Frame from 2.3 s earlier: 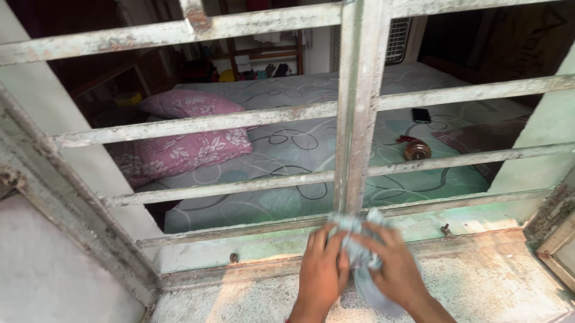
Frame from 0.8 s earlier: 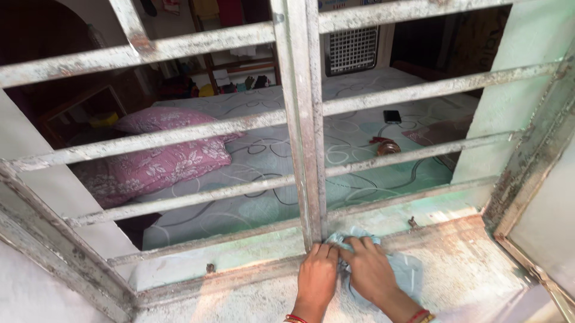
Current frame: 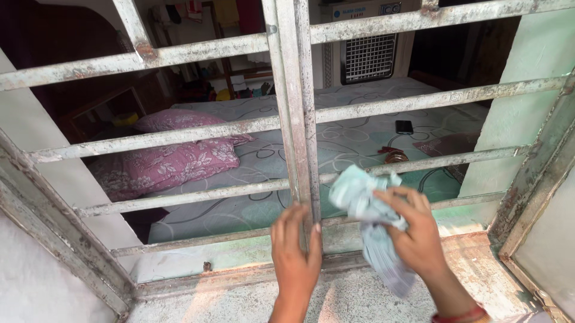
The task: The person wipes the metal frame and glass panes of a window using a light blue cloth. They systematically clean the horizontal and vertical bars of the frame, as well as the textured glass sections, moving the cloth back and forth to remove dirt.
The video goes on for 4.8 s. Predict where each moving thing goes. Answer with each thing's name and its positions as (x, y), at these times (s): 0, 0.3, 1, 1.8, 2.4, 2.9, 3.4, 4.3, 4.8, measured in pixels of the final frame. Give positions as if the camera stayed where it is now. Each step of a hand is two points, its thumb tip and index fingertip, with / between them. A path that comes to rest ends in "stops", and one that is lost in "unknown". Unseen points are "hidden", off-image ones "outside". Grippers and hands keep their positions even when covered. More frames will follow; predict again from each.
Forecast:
light blue cloth: (370, 215) (352, 245) (360, 203) (370, 240) (319, 204) (315, 103) (369, 225) (320, 119) (345, 202)
left hand: (316, 228)/(305, 208) (310, 218)/(292, 186) (314, 224)/(283, 195) (304, 210)/(293, 194) (305, 221)/(295, 205) (278, 117)/(269, 37) (298, 196)/(299, 170) (269, 111)/(277, 70) (287, 193)/(294, 169)
right hand: (384, 226)/(374, 195) (357, 247)/(340, 216) (367, 208)/(369, 168) (363, 236)/(329, 226) (328, 217)/(289, 186) (322, 105)/(285, 66) (342, 197)/(316, 174) (333, 116)/(298, 76) (332, 188)/(302, 163)

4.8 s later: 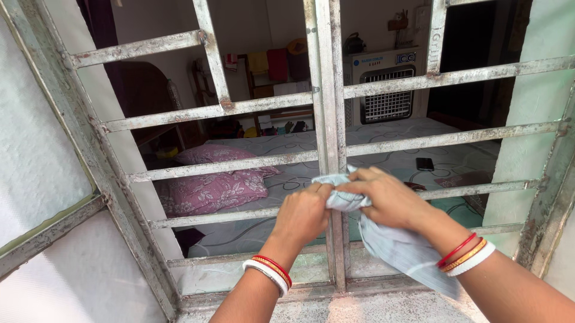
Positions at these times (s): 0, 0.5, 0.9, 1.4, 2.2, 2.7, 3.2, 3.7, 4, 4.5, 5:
light blue cloth: (368, 214) (351, 186) (353, 188) (356, 224) (360, 250) (350, 227) (347, 230) (355, 273) (355, 220) (360, 252) (352, 277)
left hand: (322, 205)/(328, 187) (317, 185)/(321, 160) (320, 181)/(326, 159) (330, 212)/(330, 195) (328, 235)/(328, 216) (328, 212)/(325, 193) (325, 221)/(326, 201) (326, 258)/(329, 238) (340, 213)/(339, 183) (342, 247)/(341, 213) (327, 272)/(326, 254)
right hand: (358, 203)/(334, 182) (352, 189)/(330, 162) (361, 185)/(340, 157) (360, 218)/(338, 196) (356, 242)/(339, 220) (352, 222)/(334, 195) (352, 234)/(338, 202) (357, 268)/(342, 239) (360, 223)/(360, 191) (369, 259)/(356, 221) (354, 279)/(335, 252)

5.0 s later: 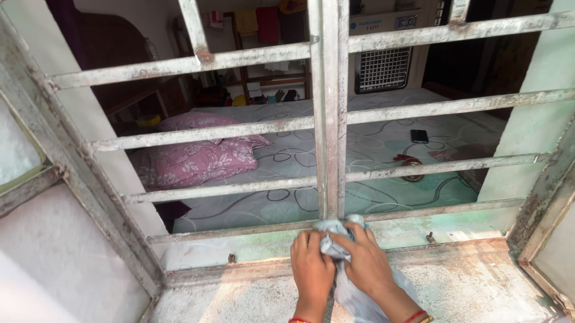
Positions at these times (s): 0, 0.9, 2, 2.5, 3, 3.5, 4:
light blue cloth: (349, 260) (341, 271) (360, 277) (368, 273) (390, 264) (416, 263) (417, 256)
left hand: (321, 254)/(321, 236) (316, 268)/(315, 258) (326, 264)/(322, 244) (336, 270)/(326, 248) (348, 267)/(339, 249) (354, 268)/(353, 251) (351, 272)/(350, 242)
right hand: (350, 262)/(331, 233) (345, 277)/(325, 256) (366, 267)/(350, 249) (366, 267)/(351, 247) (391, 264)/(373, 238) (411, 237)/(411, 218) (418, 248)/(396, 230)

